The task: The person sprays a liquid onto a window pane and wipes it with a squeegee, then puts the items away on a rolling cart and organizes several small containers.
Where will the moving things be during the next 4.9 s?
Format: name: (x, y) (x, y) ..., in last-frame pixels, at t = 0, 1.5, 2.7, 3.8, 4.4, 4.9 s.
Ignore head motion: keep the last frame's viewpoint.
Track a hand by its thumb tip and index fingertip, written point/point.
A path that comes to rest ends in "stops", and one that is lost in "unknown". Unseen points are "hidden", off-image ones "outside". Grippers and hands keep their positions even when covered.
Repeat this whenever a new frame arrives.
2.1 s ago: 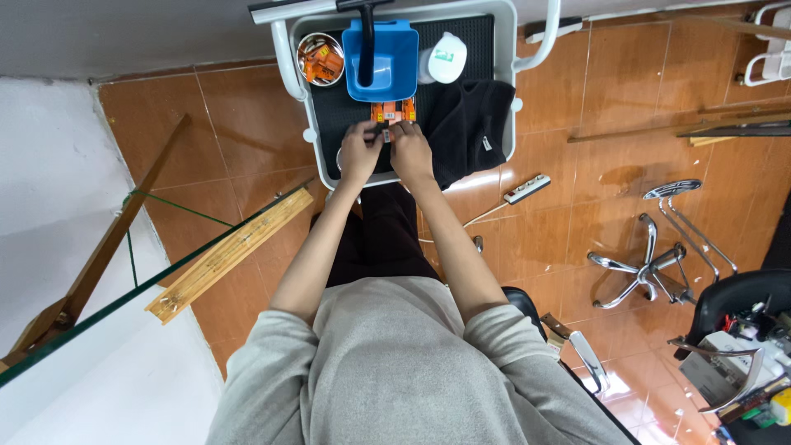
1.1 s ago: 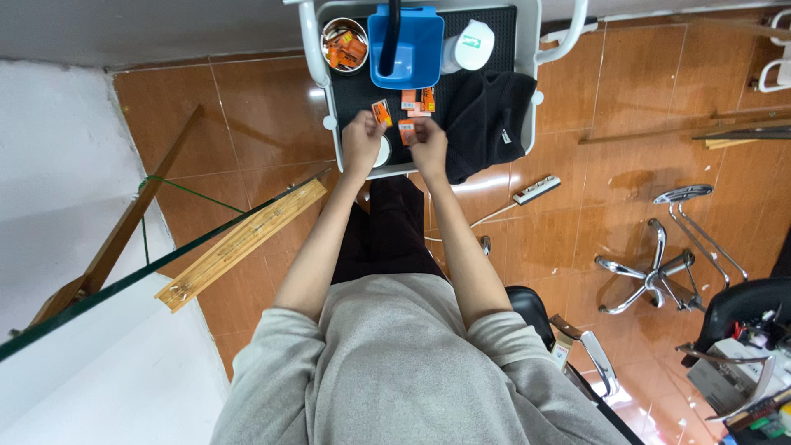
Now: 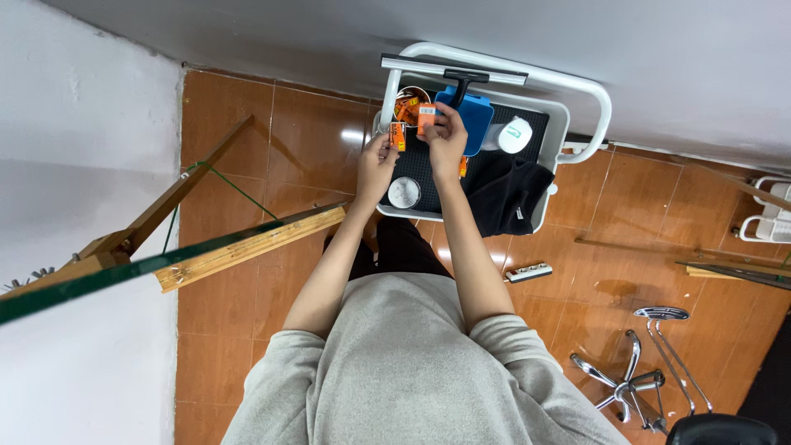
small orange razor blade pack: (426, 119) (417, 105) (417, 105) hidden hidden hidden
small orange razor blade pack: (450, 161) (450, 161) (439, 165) (396, 136) (414, 121) (416, 110)
small orange razor blade pack: (463, 166) hidden (450, 166) (424, 127) hidden hidden
left hand: (396, 146)/(395, 133) (434, 172)/(436, 164) (440, 171)/(435, 167) (397, 145)/(396, 139) (414, 124)/(409, 112) (413, 140)/(407, 116)
right hand: (425, 117)/(435, 97) (446, 161)/(448, 157) (449, 170)/(453, 168) (427, 125)/(430, 116) (419, 104)/(419, 96) (424, 98)/(418, 84)

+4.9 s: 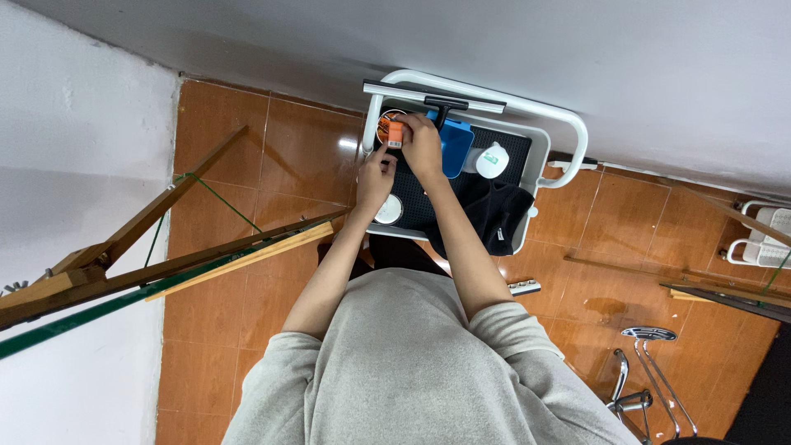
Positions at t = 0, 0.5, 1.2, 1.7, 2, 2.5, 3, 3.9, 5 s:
round metal tin: (389, 126) (389, 126) (389, 126) (389, 126) (389, 126) (389, 126) (389, 126) (386, 132) (375, 195)
small orange razor blade pack: (435, 198) (435, 198) (435, 198) (435, 198) (432, 194) (428, 197) (394, 159) (385, 131) (367, 219)
left hand: (394, 162)/(388, 138) (393, 169)/(389, 139) (388, 165)/(390, 141) (402, 188)/(401, 183) (410, 214)/(414, 198) (411, 204)/(415, 191) (379, 168)/(384, 161) (386, 167)/(376, 140) (385, 215)/(364, 176)
right hand: (402, 124)/(396, 110) (394, 137)/(391, 126) (400, 145)/(395, 127) (412, 191)/(410, 185) (430, 206)/(434, 190) (432, 206)/(437, 192) (396, 175)/(403, 155) (390, 151)/(386, 104) (379, 215)/(384, 182)

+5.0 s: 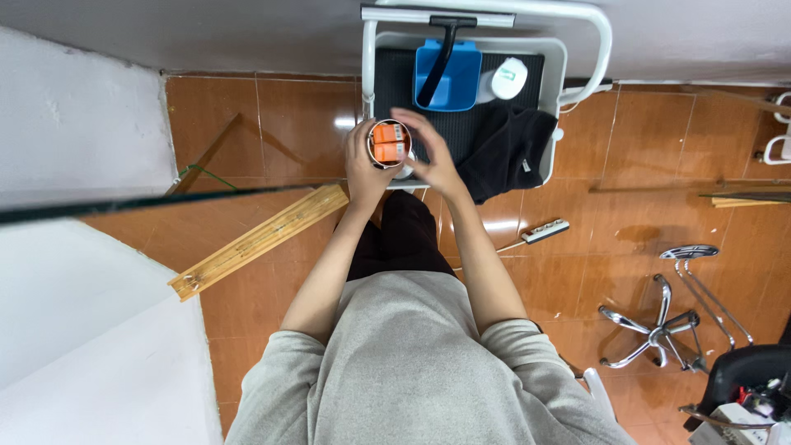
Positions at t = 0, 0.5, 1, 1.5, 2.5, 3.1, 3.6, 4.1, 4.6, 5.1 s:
round metal tin: (388, 143) (379, 169) (380, 168) (409, 131) (469, 141) (472, 152) (460, 164) (450, 160) (433, 129) (420, 104)
round metal lid: (404, 168) (403, 158) (416, 155) (475, 100) (547, 142) (539, 169) (519, 182) (487, 166) (456, 122) (424, 97)
left hand: (403, 161)/(373, 121) (397, 182)/(365, 151) (397, 186)/(369, 152) (449, 162)/(403, 108) (534, 210)/(502, 102) (528, 225)/(506, 118) (504, 233)/(485, 139) (485, 224)/(477, 133) (465, 176)/(438, 90) (432, 138)/(400, 73)
right hand: (398, 159)/(397, 119) (415, 156)/(420, 151) (430, 160)/(435, 163) (494, 124)/(501, 125) (532, 194)/(572, 165) (511, 236)/(547, 172) (499, 257)/(516, 164) (468, 238)/(501, 135) (430, 175)/(471, 79) (404, 123)/(426, 61)

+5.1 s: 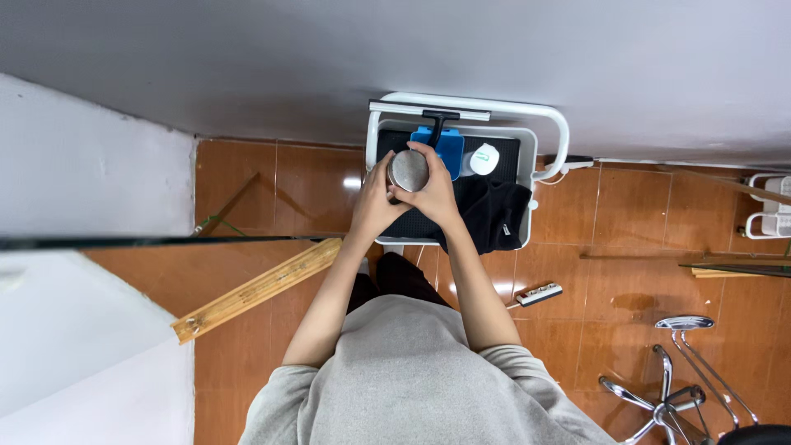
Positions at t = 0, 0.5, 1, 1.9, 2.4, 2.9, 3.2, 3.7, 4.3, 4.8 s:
round metal tin: (407, 176) (392, 162) (386, 147) (385, 150) (392, 150) stops
round metal lid: (409, 171) (389, 159) (385, 144) (384, 148) (392, 148) stops
squeegee with black handle: (439, 122) (439, 122) (439, 122) (439, 122) (457, 126) (443, 125) (428, 116) stops
white spray bottle: (482, 159) (482, 159) (482, 159) (482, 159) (482, 159) (482, 159) (482, 159) (482, 159) (482, 159) (531, 206)
left hand: (415, 203)/(390, 152) (402, 203)/(371, 164) (411, 199)/(375, 161) (413, 198)/(380, 164) (416, 197)/(389, 155) (424, 173)/(419, 164) (417, 165)/(419, 157) (420, 169)/(421, 160) (437, 178)/(434, 169) (473, 244)/(461, 211)
right hand: (391, 191)/(409, 145) (381, 174)/(386, 132) (375, 160)/(373, 112) (376, 161)/(383, 120) (428, 152)/(445, 141) (432, 134)/(445, 129) (420, 129)/(431, 125) (421, 130)/(435, 128) (466, 157)/(505, 138) (569, 193)/(586, 193)

